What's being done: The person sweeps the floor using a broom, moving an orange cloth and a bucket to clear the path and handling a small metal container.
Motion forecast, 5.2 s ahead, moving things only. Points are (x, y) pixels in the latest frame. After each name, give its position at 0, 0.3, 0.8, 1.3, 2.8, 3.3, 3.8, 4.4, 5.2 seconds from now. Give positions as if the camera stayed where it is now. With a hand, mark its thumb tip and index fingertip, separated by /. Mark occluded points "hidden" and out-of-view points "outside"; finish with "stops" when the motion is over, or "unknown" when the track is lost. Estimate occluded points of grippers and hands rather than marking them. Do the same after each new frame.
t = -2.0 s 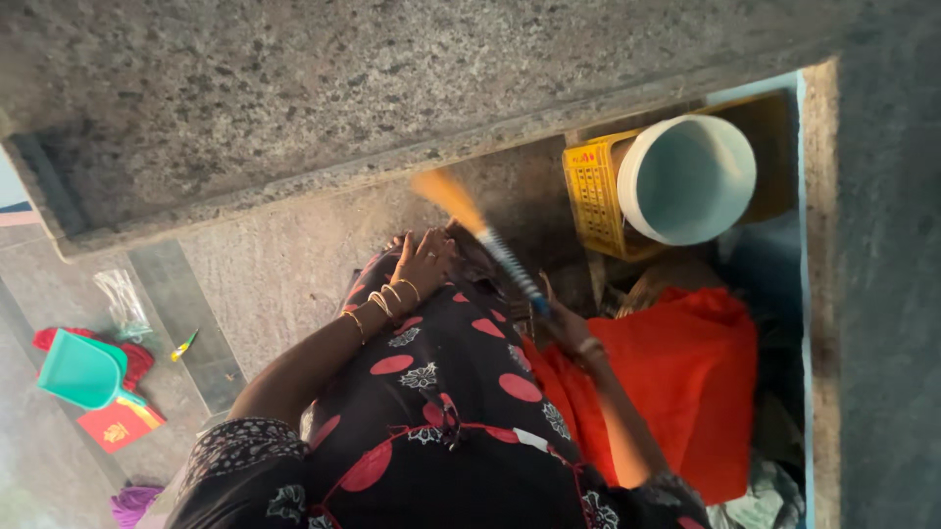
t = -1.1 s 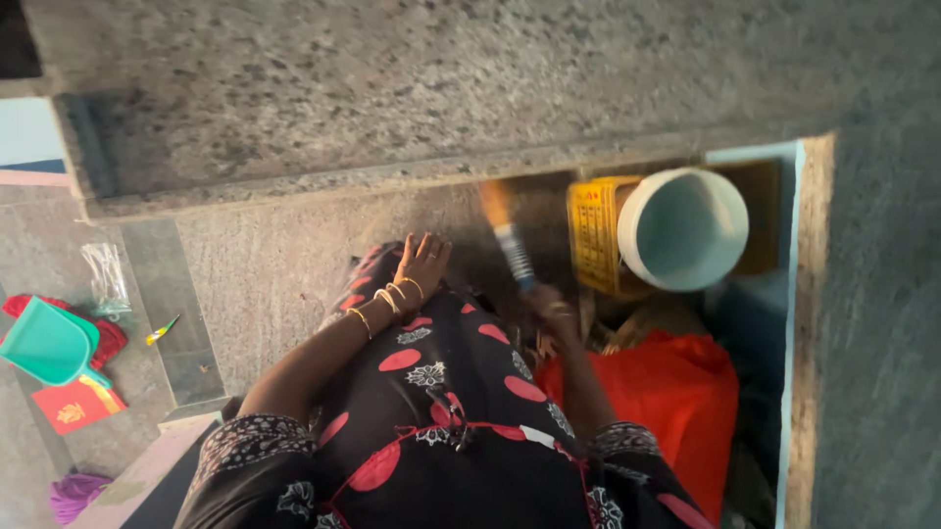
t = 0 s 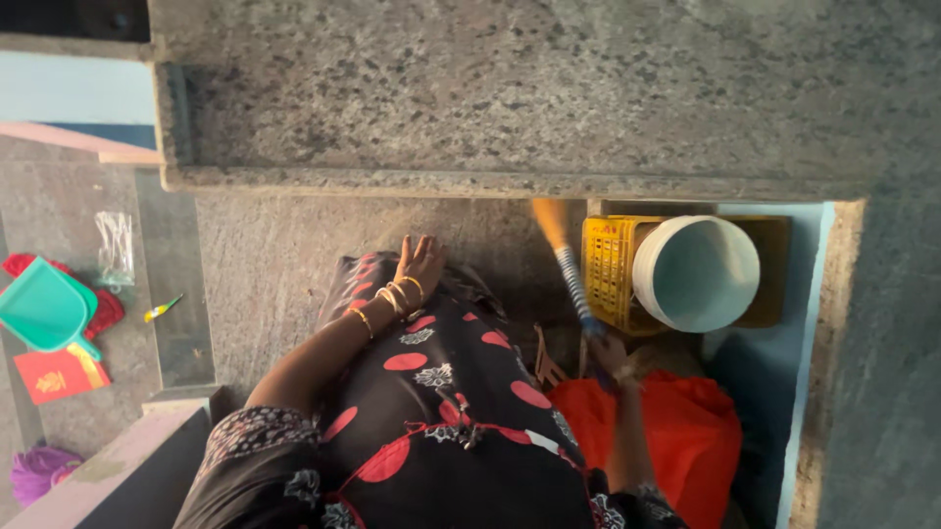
grass broom with striped blue handle: (568, 264) (493, 251) (470, 210) (433, 227) (516, 261) (433, 216) (490, 189) (457, 224) (336, 254)
large orange cloth: (669, 444) (669, 444) (669, 444) (669, 444) (543, 488) (547, 496) (556, 483) (501, 489) (363, 487)
left hand: (437, 270)/(444, 246) (436, 268)/(441, 238) (432, 261)/(413, 237) (444, 274)/(442, 280) (472, 329)/(437, 351) (472, 329)/(438, 353) (468, 318)/(435, 353) (431, 309)/(401, 348) (301, 344)/(275, 346)
right hand: (581, 328)/(581, 329) (506, 286)/(514, 289) (546, 238)/(545, 233) (520, 221)/(523, 217) (565, 192)/(546, 191) (485, 184)/(479, 171) (524, 128)/(512, 121) (500, 160)/(476, 159) (372, 205)/(357, 203)

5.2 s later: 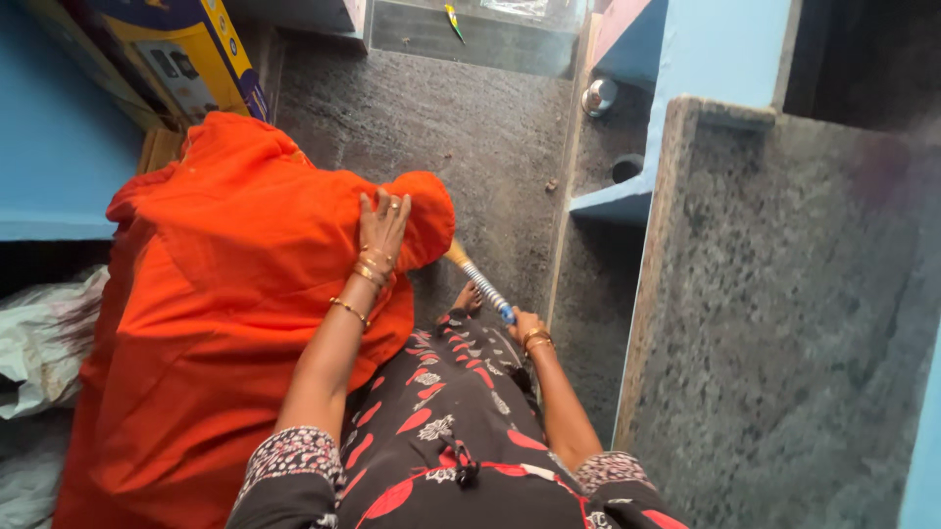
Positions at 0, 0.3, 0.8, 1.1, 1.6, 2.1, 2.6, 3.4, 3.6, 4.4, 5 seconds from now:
grass broom with striped blue handle: (470, 269) (498, 214) (469, 202) (488, 163) (428, 170) (360, 169) (358, 104) (308, 51) (340, 66) (375, 114) (377, 140)
large orange cloth: (235, 316) (236, 299) (231, 299) (236, 295) (235, 301) (232, 329) (215, 334) (218, 314) (215, 315) (233, 315) (229, 310)
left hand: (397, 219)/(404, 194) (389, 203)/(388, 185) (426, 216)/(420, 215) (430, 228)/(430, 221) (426, 233)/(423, 228) (428, 239)/(424, 243) (408, 225)/(399, 223) (401, 216)/(394, 212) (397, 215)/(391, 210) (408, 224)/(409, 224) (420, 215)/(418, 220)
right hand: (504, 324)/(510, 306) (510, 275)/(524, 257) (512, 263)/(515, 240) (506, 239)/(516, 217) (469, 227)/(475, 207) (429, 225)/(426, 203) (402, 166)/(406, 152) (353, 121)/(362, 115) (368, 120)/(380, 123) (410, 165)/(420, 164) (437, 202)/(437, 182)

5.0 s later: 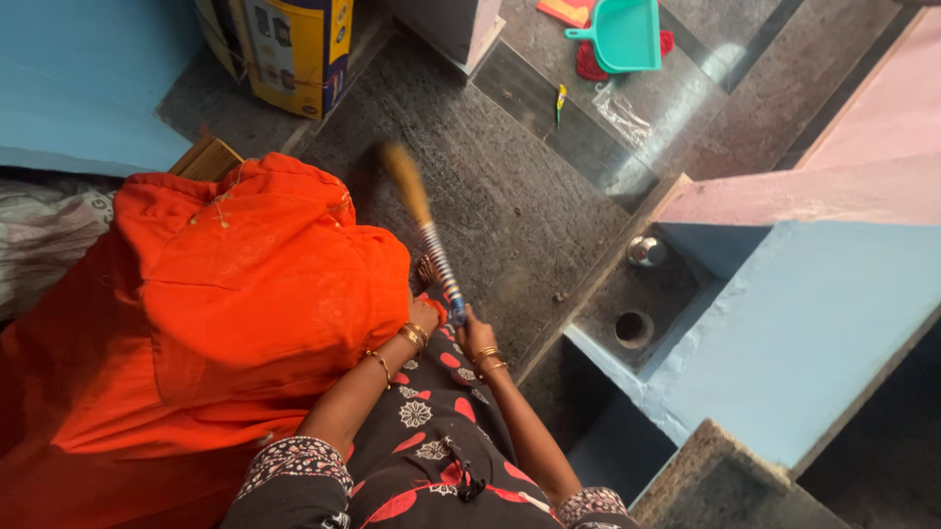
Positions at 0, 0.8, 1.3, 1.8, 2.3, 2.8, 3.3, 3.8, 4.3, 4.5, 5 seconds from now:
grass broom with striped blue handle: (429, 235) (475, 255) (534, 278) (482, 309) (507, 313) (449, 474) (437, 350) (420, 454) (462, 367) (439, 447) (478, 353)
large orange cloth: (213, 331) (224, 309) (214, 299) (212, 298) (222, 295) (227, 296) (210, 300) (214, 290) (207, 293) (209, 295) (210, 301)
left hand: (435, 312)/(431, 314) (439, 307)/(433, 310) (431, 310)/(427, 312) (426, 325)/(423, 316) (417, 333)/(412, 325) (395, 348)/(397, 331) (380, 355)/(381, 332) (376, 355)/(378, 340) (372, 355)/(371, 348) stops
right hand: (457, 319)/(465, 297) (486, 346)/(498, 328) (522, 332)/(533, 331) (484, 376)/(497, 366) (482, 389)/(491, 384) (426, 523)/(417, 525) (399, 387)/(393, 396) (411, 455)/(402, 457) (420, 417)/(411, 425) (426, 459)/(417, 462) (456, 360)/(453, 364)

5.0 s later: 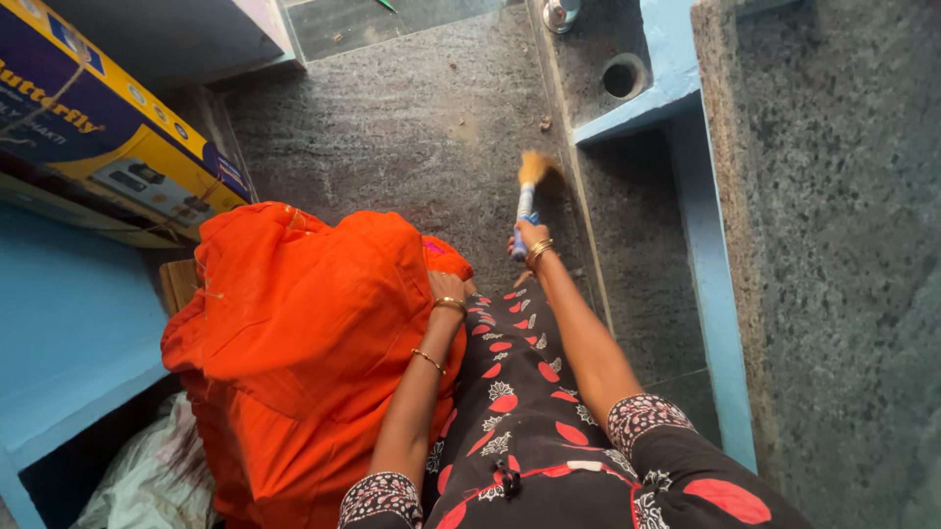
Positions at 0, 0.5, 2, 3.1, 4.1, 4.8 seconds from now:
grass broom with striped blue handle: (526, 197) (549, 178) (509, 162) (545, 104) outside outside
large orange cloth: (309, 353) (312, 347) (337, 334) (334, 327) (318, 285) (318, 285)
left hand: (457, 281)/(454, 279) (463, 266)/(459, 264) (481, 242)/(475, 250) (487, 233)/(478, 235) outside outside
right hand: (516, 220)/(517, 226) (547, 206)/(548, 215) (569, 207)/(569, 190) (576, 167)/(586, 162) outside outside

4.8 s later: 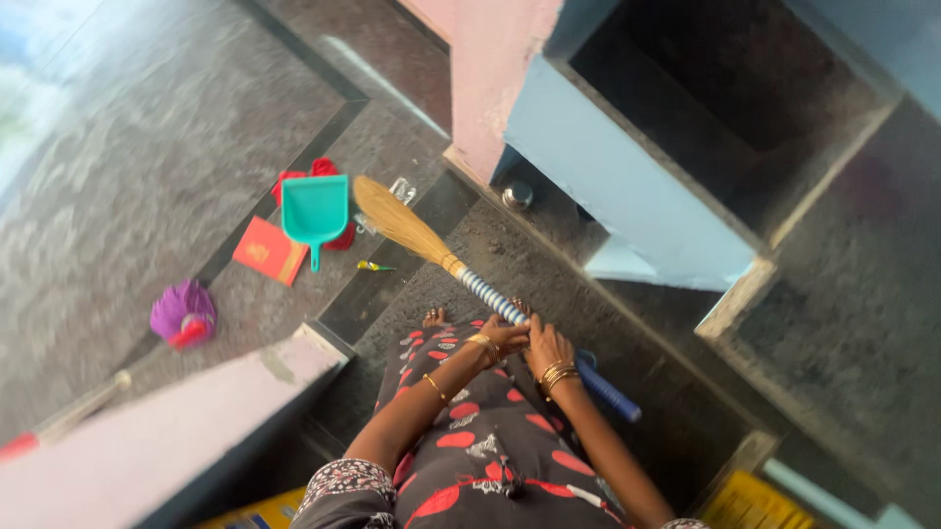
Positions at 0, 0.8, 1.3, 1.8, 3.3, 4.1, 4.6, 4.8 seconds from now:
grass broom with striped blue handle: (470, 279) (550, 293) (551, 306) (552, 317) (542, 304) (560, 300) (555, 319) (560, 320)
small steel container: (516, 195) (516, 195) (516, 195) (513, 197) (417, 306) (405, 321) (408, 328) (414, 327)
left hand: (525, 323)/(515, 320) (482, 230)/(479, 214) (518, 207)/(522, 172) (512, 215)/(516, 182) (431, 322)/(399, 286) (421, 323)/(374, 307) (422, 329)/(377, 323) (424, 327)/(382, 324)
right hand: (524, 349)/(535, 320) (535, 370)/(547, 373) unknown

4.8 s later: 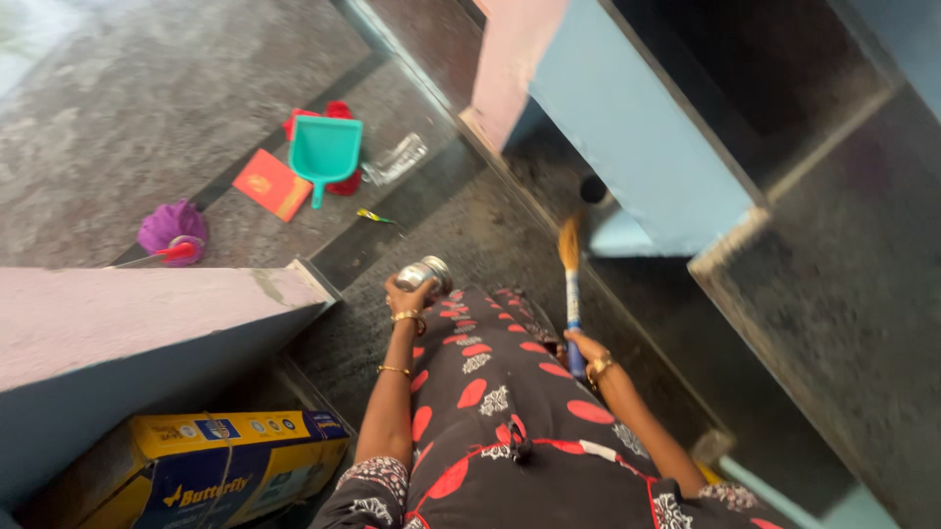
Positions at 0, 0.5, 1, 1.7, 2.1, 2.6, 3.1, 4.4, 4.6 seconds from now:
grass broom with striped blue handle: (572, 287) (559, 280) (577, 264) (572, 244) (568, 229) (577, 231) (589, 196) (563, 180) (583, 174)
small steel container: (425, 276) (430, 269) (427, 271) (431, 268) (434, 267) (428, 263) (420, 265) (425, 249) (425, 251)
right hand: (562, 326)/(561, 331) (540, 320)/(540, 328) (552, 302)/(548, 312) (555, 282)/(554, 290) (554, 295)/(557, 301) (559, 285)/(557, 295) (575, 249)/(575, 260) (602, 248)/(609, 226) (599, 247)/(605, 236)

